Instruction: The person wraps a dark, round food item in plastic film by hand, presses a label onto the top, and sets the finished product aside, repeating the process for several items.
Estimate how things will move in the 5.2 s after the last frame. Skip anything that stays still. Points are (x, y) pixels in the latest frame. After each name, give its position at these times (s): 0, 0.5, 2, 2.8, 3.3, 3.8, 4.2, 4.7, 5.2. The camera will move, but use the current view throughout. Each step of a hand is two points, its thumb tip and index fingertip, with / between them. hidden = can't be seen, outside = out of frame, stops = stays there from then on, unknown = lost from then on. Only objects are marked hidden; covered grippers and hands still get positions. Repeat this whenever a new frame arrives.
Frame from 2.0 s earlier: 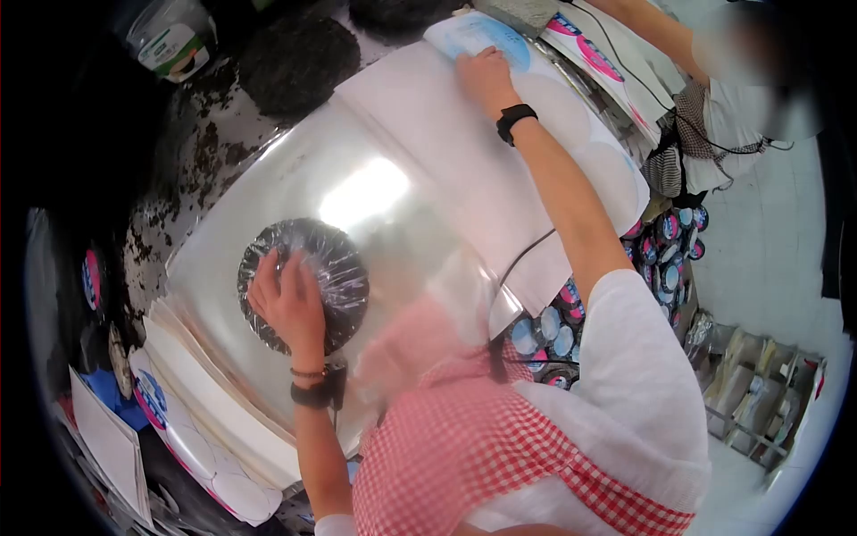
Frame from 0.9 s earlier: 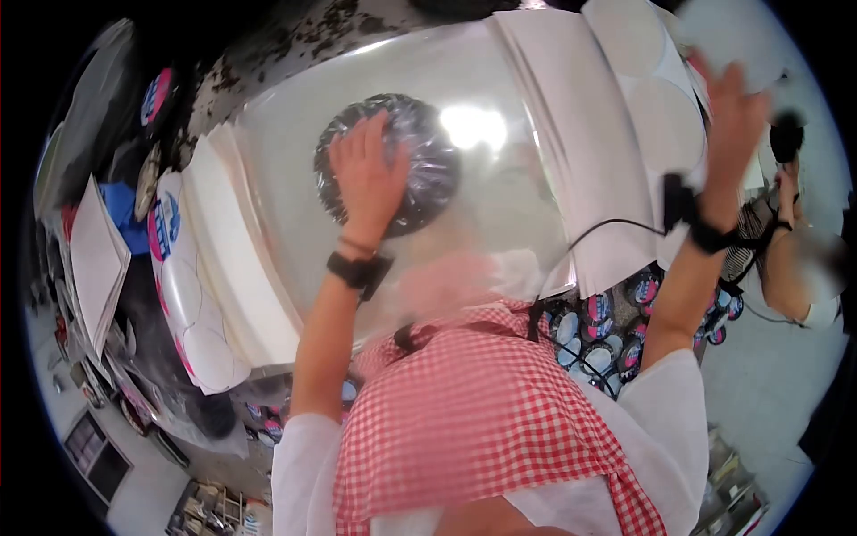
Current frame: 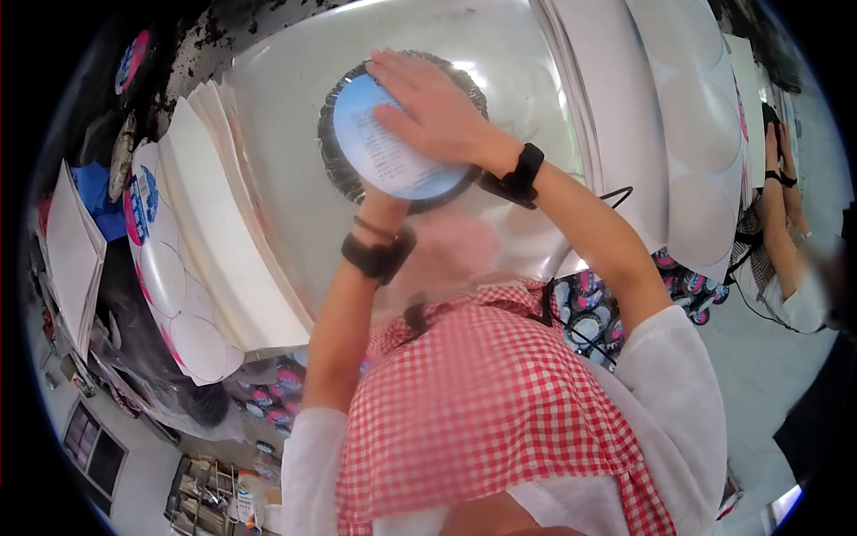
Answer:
film-wrapped dark seaweed cake: (403, 131) (399, 137) (399, 119) (405, 122) (416, 118) (404, 116) (402, 118) (145, 488) hidden
round light blue label: (402, 134) (395, 140) hidden hidden hidden hidden hidden (142, 503) hidden
round pink and blue label: (139, 204) (139, 204) (132, 206) (92, 241) (366, 111) (398, 111) (396, 118) hidden hidden
left hand: (419, 126)/(400, 96) (396, 164)/(385, 116) (144, 205)/(144, 203) (93, 295)/(94, 285) (366, 163)/(372, 122) (387, 157)/(398, 121) (417, 158)/(420, 111) (148, 435)/(112, 411) (307, 135)/(313, 89)
right hand: (378, 115)/(376, 67) (362, 129)/(353, 85) (417, 209)/(385, 176) (479, 175)/(492, 119) (460, 137)/(484, 84) (458, 134)/(481, 84) (461, 133)/(481, 83) outside outside

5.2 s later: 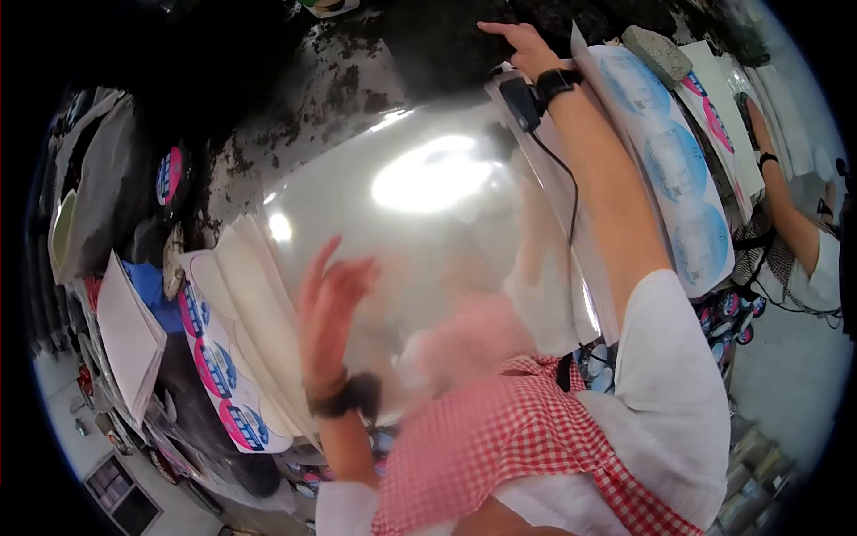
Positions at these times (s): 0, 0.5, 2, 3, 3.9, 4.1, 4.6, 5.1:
dark round seaweed cake: (446, 43) (432, 281) (422, 291) (413, 264) (398, 266) (404, 266) (411, 276) (418, 281)
clear plastic film sheet: (422, 241) (422, 241) (428, 293) (420, 248) (403, 250) (409, 251) (414, 264) (420, 271)
left hand: (332, 284)/(332, 237) (373, 279)/(352, 263) (405, 383)/(399, 383) (425, 289)/(399, 262) (396, 277)/(380, 250) (404, 283)/(386, 258) (405, 285)/(393, 260) (416, 269)/(406, 237)
right hand: (480, 28)/(486, 31) (465, 253)/(479, 227) (419, 324)/(403, 295) (423, 300)/(419, 259) (409, 262)/(408, 223) (404, 274)/(399, 223) (407, 276)/(401, 256) (415, 282)/(407, 254)

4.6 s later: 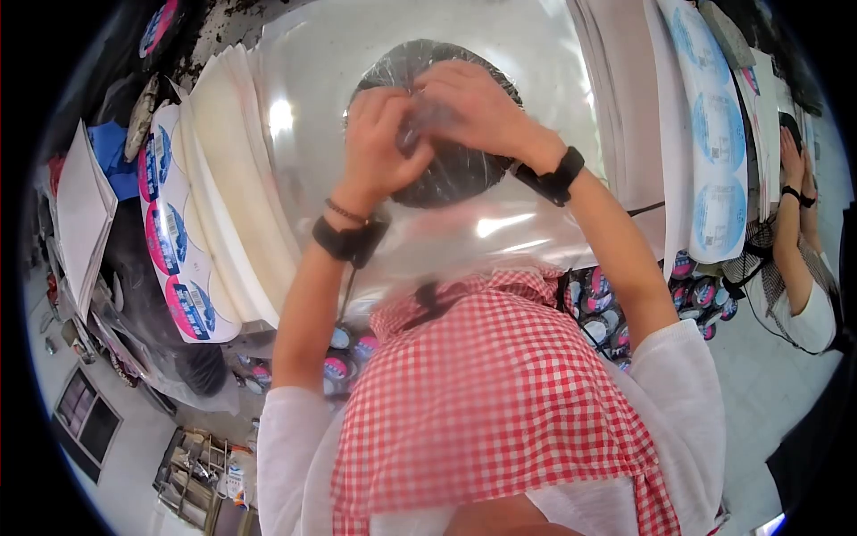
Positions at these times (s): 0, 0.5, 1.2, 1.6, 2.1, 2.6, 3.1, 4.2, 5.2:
dark round seaweed cake: (434, 123) (443, 131) (470, 139) (467, 132) (479, 135) (458, 133) (444, 130) (435, 132) (459, 143)
clear plastic film sheet: (431, 121) (443, 131) (470, 139) (467, 132) (479, 135) (458, 133) (444, 130) (435, 132) (459, 143)
round light blue label: (719, 216) (719, 216) (719, 216) (719, 216) (727, 214) (764, 230) (441, 126) (431, 134) hidden
left hand: (420, 136)/(414, 101) (441, 117)/(440, 76) (464, 122)/(462, 86) (461, 109)/(435, 71) (465, 111)/(444, 75) (460, 110)/(444, 67) (463, 154)/(450, 113) (314, 148)/(321, 114) (223, 301)/(209, 301)
right hand: (424, 127)/(425, 99) (432, 137)/(432, 100) (679, 232)/(710, 211) (697, 226)/(700, 226) (707, 232)/(714, 230) (741, 253)/(747, 232) (494, 158)/(460, 134) (397, 219)/(375, 173) (464, 145)/(469, 92)

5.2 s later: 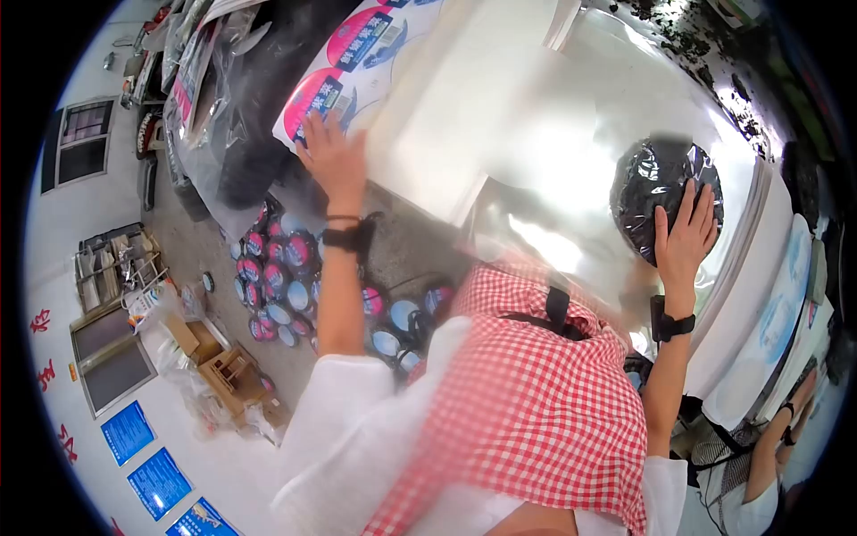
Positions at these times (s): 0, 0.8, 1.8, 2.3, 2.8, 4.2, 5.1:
round pink and blue label: (319, 107) (330, 106) (310, 108) (597, 37) (677, 185) hidden hidden
dark round seaweed cake: hidden hidden hidden hidden hidden (793, 206) (658, 206)
left hand: (363, 132)/(350, 119) (351, 127)/(338, 116) (280, 120)/(284, 118) (567, 128)/(573, 96) (653, 239)/(675, 215) (551, 15)/(611, 12) (642, 236)/(669, 224)
right hand: (661, 205)/(692, 179) (660, 203)/(693, 179) (666, 211)/(696, 182) (686, 228)/(708, 211) (679, 227)/(703, 210) (777, 214)/(788, 204) (713, 234)/(717, 223)

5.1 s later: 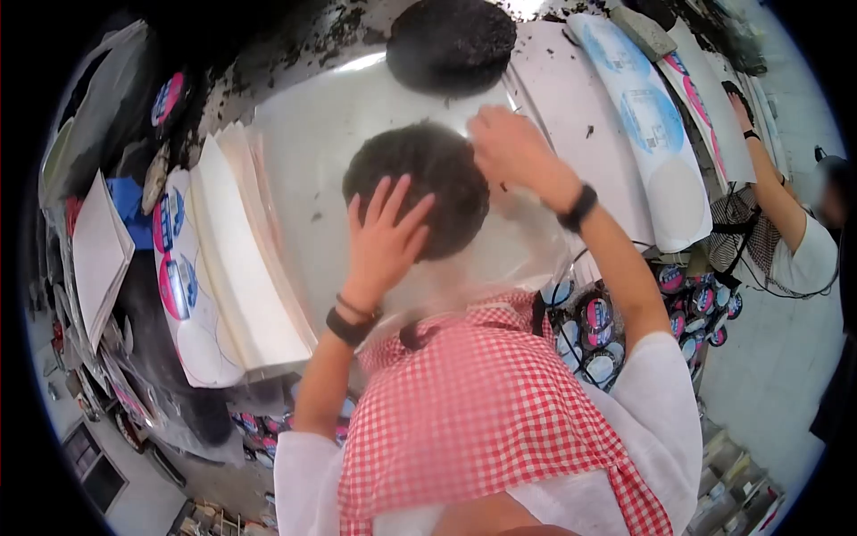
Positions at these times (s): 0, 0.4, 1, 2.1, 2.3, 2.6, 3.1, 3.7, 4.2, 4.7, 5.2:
dark round seaweed cake: (416, 190) (416, 191) (385, 182) (399, 186) (399, 183) (398, 179) (398, 179) (398, 179) (396, 171) (387, 164) (387, 168)
clear plastic film sheet: (408, 201) (408, 201) (408, 201) (409, 220) (411, 222) (411, 221) (409, 209) (405, 201) (406, 191) (399, 170) (398, 168)
left hand: (423, 229)/(431, 198) (410, 225)/(399, 188) (367, 232)/(341, 201) (377, 331)/(365, 326) (368, 326)/(359, 324) (369, 306)/(360, 303) (368, 313)/(371, 309) (371, 195)/(359, 184) (407, 198)/(379, 169) (385, 190)/(377, 163) (384, 186)/(379, 162)
right hand: (478, 152)/(474, 139) (471, 139)/(474, 112) (395, 221)/(381, 182) (406, 228)/(401, 197) (405, 224)/(401, 193) (390, 202)/(383, 181) (557, 124)/(554, 111) (422, 210)/(434, 201) (463, 215)/(460, 176) (408, 191)/(406, 161) (397, 184)/(406, 154)

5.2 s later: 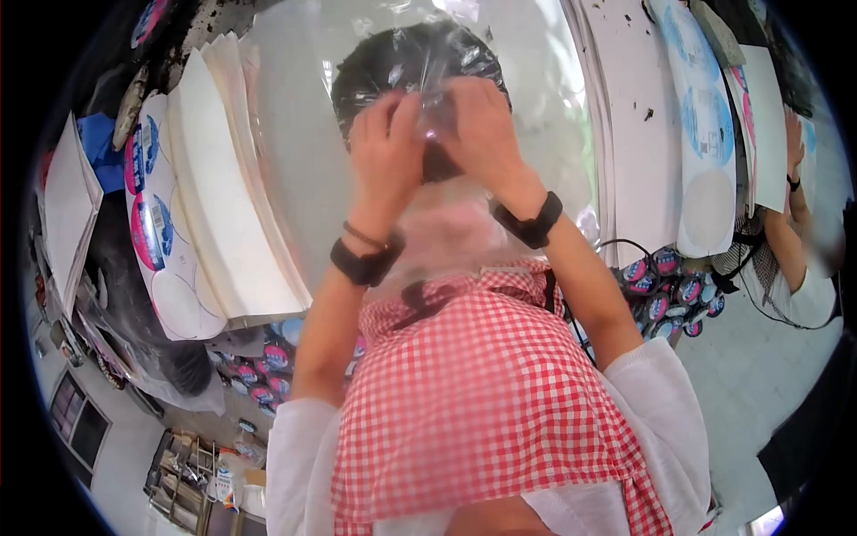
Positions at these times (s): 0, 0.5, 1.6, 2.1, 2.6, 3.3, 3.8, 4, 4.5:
clear plastic film sheet: (423, 99) (411, 86) (422, 96) (434, 96) (437, 100) (431, 99) (419, 105) stops
round light blue label: (706, 127) (706, 127) (706, 127) (706, 127) (713, 125) (769, 163) (433, 80) (423, 95) (415, 94)
left hand: (414, 124)/(412, 94) (412, 108)/(392, 76) (431, 84)/(444, 46) (448, 93)/(443, 89) (447, 87)/(440, 79) (444, 86)/(439, 63) (448, 106)/(434, 81) (452, 122)/(436, 88) (390, 97)/(366, 59)
right hand: (430, 124)/(449, 90) (421, 114)/(426, 66) (432, 110)/(441, 51) (556, 96)/(569, 55) (693, 130)/(697, 126) (780, 192)/(777, 186) (492, 135)/(450, 101) (460, 142)/(436, 98) (400, 80)/(406, 35)

